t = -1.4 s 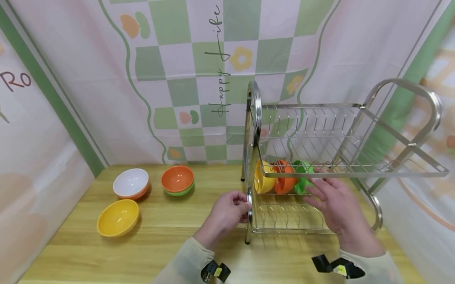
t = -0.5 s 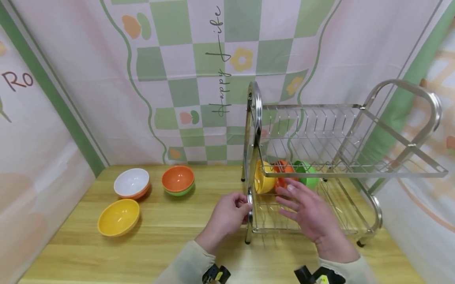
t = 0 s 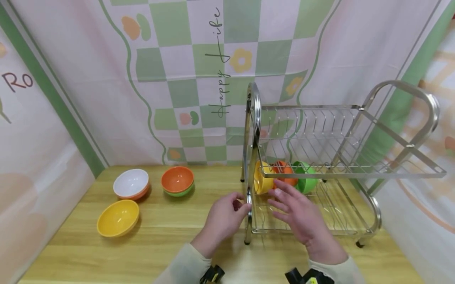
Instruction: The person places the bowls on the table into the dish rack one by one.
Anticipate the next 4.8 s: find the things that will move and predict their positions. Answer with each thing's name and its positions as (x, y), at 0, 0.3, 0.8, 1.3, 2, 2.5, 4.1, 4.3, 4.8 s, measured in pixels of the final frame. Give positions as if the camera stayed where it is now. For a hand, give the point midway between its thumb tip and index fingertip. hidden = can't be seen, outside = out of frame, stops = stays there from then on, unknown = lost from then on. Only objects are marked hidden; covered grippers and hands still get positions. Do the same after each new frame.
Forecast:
left hand: (259, 202) (247, 192) (231, 195) (228, 196) (223, 197) (211, 197) unknown
right hand: (285, 184) (274, 188) (263, 190) (258, 191) (257, 193) (257, 195) unknown

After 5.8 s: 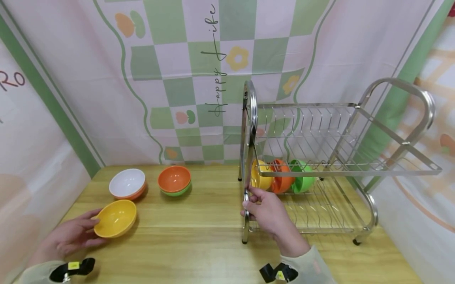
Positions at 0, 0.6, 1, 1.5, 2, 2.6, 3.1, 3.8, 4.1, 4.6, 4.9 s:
yellow plastic bowl: (115, 219) (116, 219) (117, 217) (126, 212) (146, 210) (171, 209) (188, 216) (207, 222) (209, 222) (215, 223) (219, 223)
left hand: (112, 215) (113, 215) (114, 212) (123, 206) (145, 202) (166, 200) (184, 205) (202, 209) (204, 210) (209, 210) (212, 209)

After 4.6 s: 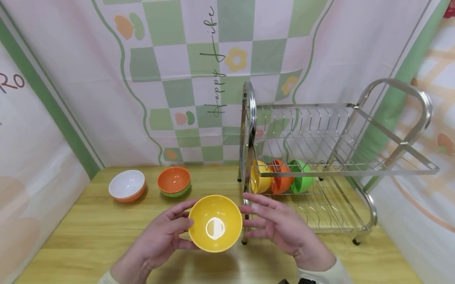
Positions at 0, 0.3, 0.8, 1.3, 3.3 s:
left hand: (209, 211) (212, 210) (216, 210) (217, 209) (243, 200)
right hand: (256, 201) (250, 205) stops

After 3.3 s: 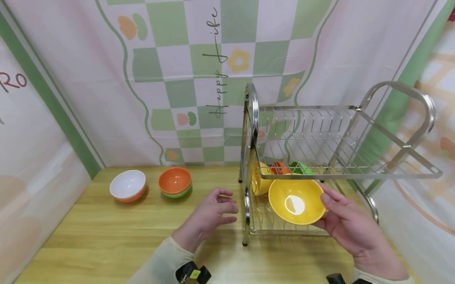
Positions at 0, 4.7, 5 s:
left hand: (245, 201) (257, 208) (258, 208)

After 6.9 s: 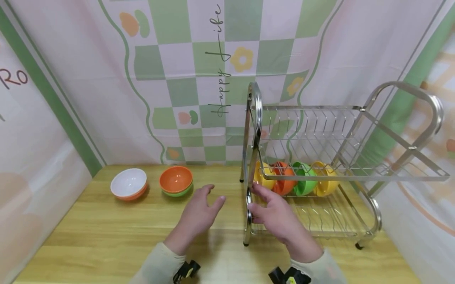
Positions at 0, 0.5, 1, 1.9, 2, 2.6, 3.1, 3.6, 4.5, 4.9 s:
left hand: (229, 190) (226, 190) (221, 190) (181, 171) (178, 169) (171, 172) (172, 175) (173, 177) (172, 176) (172, 170)

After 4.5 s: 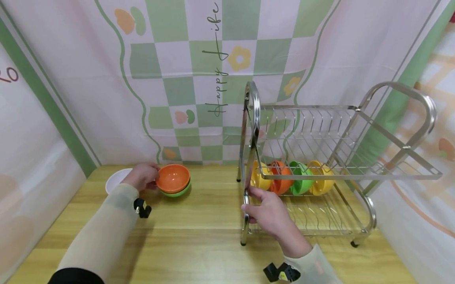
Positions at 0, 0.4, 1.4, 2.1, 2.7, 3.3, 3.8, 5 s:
orange plastic bowl: (173, 178) (172, 173) (180, 188) (194, 215) (201, 226) (204, 229) (214, 230) (224, 232)
left hand: (169, 176) (169, 170) (177, 181) (189, 206) (194, 216) (197, 219) (205, 217) (215, 219)
right hand: (253, 194) (253, 194) (253, 194) (253, 194) (253, 195) (272, 202) (259, 216) (251, 211)

